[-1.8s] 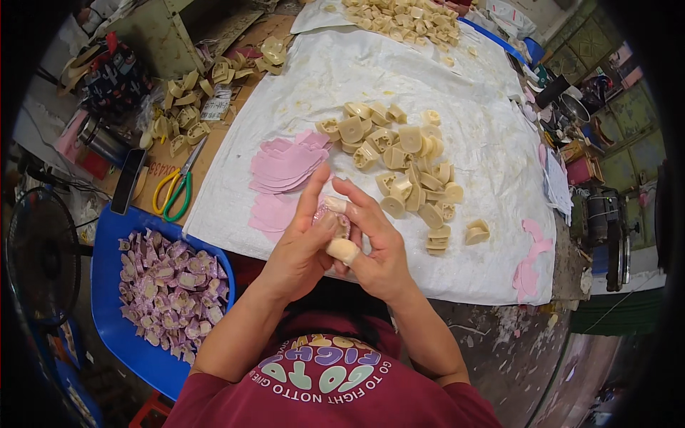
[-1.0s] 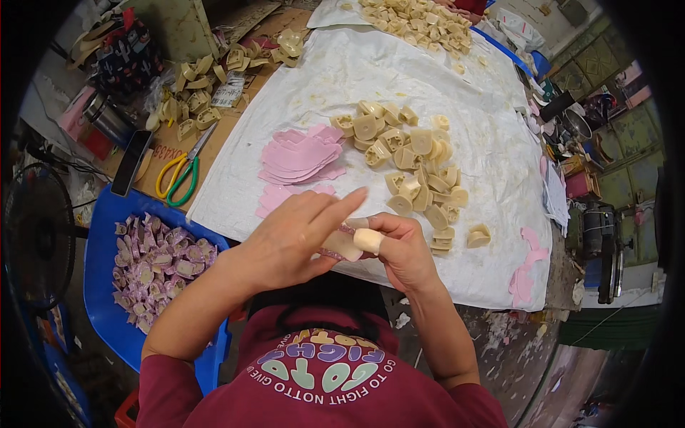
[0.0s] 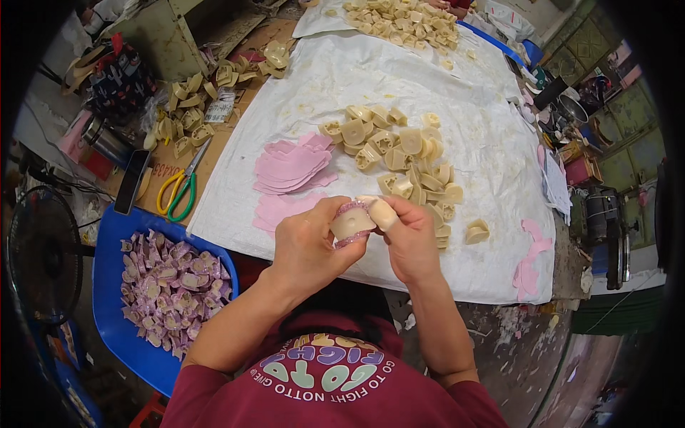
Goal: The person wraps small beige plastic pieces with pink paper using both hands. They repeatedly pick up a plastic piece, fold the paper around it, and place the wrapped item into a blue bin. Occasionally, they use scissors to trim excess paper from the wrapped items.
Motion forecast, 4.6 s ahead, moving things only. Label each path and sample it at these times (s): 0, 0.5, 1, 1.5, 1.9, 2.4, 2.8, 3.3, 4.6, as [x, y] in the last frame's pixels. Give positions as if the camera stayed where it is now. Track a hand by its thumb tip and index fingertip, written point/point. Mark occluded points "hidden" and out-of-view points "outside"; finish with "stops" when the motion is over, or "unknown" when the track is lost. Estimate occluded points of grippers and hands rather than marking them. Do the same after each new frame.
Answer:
beige plastic piece wrapped in pink glitter paper: [352, 223] [344, 215] [340, 213] [287, 262] hidden hidden hidden hidden hidden
beige plastic piece: [395, 207] [395, 207] [395, 207] [395, 207] [395, 207] [395, 213] [396, 219] [396, 227] [324, 261]
pink paper strip: hidden hidden [277, 209] [277, 209] [282, 208] [334, 183] [314, 208] [330, 210] [271, 235]
left hand: [361, 236]/[348, 205] [360, 226]/[343, 200] [341, 217]/[328, 184] [275, 219]/[303, 229] [170, 260]/[160, 255] [297, 258]/[287, 228] [294, 206]/[305, 200] [302, 200]/[322, 198] [293, 230]/[322, 214]
right hand: [374, 207]/[361, 202] [363, 214]/[354, 193] [364, 224]/[348, 225] [298, 254]/[293, 277] [304, 223]/[304, 213] [363, 214]/[361, 202] [386, 217]/[387, 201] [398, 240]/[404, 218] [335, 265]/[341, 245]

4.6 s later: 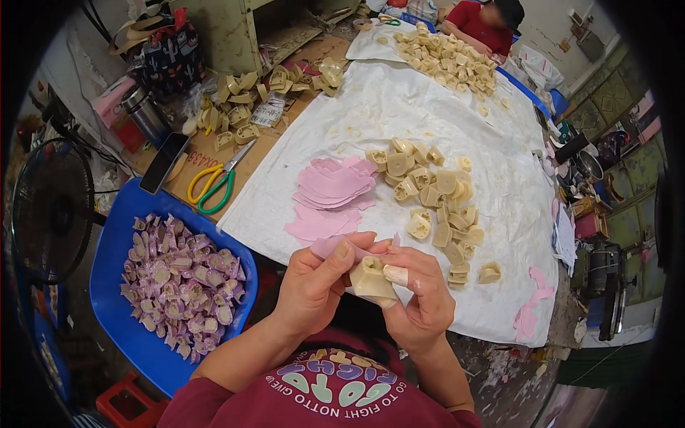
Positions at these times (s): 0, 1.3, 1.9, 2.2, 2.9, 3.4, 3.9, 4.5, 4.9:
beige plastic piece: [370, 279] [370, 276] [383, 269] [382, 271] [390, 271] [399, 280] [392, 267] stops
pink paper strip: [337, 248] [356, 280] [366, 279] [367, 281] [414, 263] [414, 280] [406, 270] [404, 266] [409, 264]
left hand: [347, 246]/[371, 236] [365, 269]/[378, 250] [363, 266]/[375, 261] [372, 267]/[374, 263] [374, 285]/[381, 273] [383, 291]/[393, 285] [378, 277]/[389, 269] stops
right hand: [375, 284]/[391, 267] [382, 287]/[385, 272] [377, 276]/[384, 259] [378, 275]/[382, 263] [423, 276]/[422, 232] [422, 279]/[405, 263] [405, 272]/[393, 253] [407, 275]/[397, 257] [420, 266]/[403, 256]

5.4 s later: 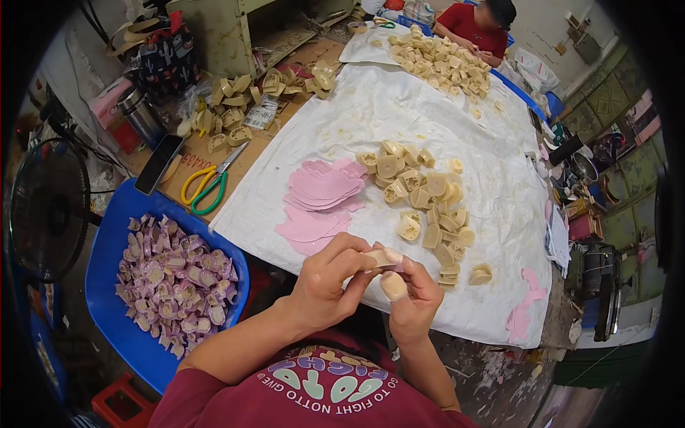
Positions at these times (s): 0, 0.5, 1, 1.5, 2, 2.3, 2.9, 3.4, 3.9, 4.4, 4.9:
beige plastic piece: [380, 259] [371, 259] [358, 253] [362, 264] [352, 261] [351, 256] [371, 255] [383, 261] [380, 255] [365, 242] [373, 244]
pink paper strip: [377, 260] [364, 256] [351, 252] [357, 263] [352, 272] [345, 251] [367, 265] [383, 277] [376, 259] [369, 240] [365, 239]
left hand: [367, 268]/[372, 261] [366, 264]/[367, 258] [362, 256]/[361, 247] [360, 260]/[354, 248] [358, 253]/[351, 249] [351, 254]/[350, 244] [359, 234]/[386, 230] [376, 220]/[399, 225] [377, 228]/[382, 203] [366, 211]/[376, 195] [362, 246]/[360, 194]
right hand: [384, 276]/[387, 253] [377, 269]/[383, 249] [367, 262]/[367, 246] [375, 278]/[370, 257] [369, 267]/[365, 257] [371, 257]/[369, 251] [409, 268]/[412, 247] [392, 263]/[387, 233] [388, 243]/[375, 227] [354, 257]/[367, 214] [371, 251]/[372, 211]

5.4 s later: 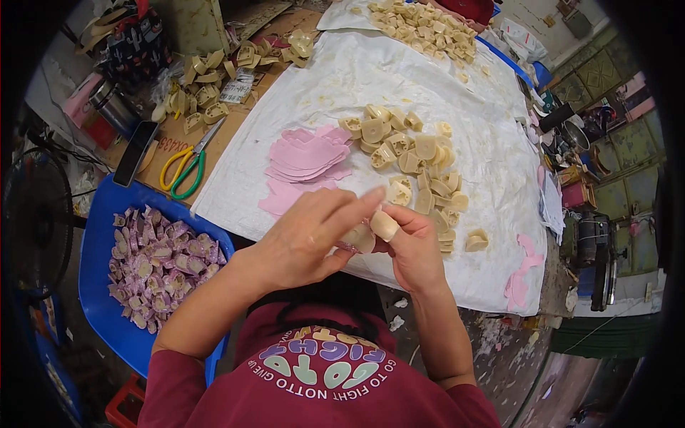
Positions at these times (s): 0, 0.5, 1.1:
beige plastic piece: [361, 236] [363, 246] [381, 222]
pink paper strip: [351, 238] [361, 234] [379, 209]
left hand: [347, 245]/[379, 187] [353, 263]/[352, 229] [387, 235]/[367, 207]
right hand: [376, 216]/[361, 207] [382, 229]/[369, 222] [413, 207]/[394, 192]

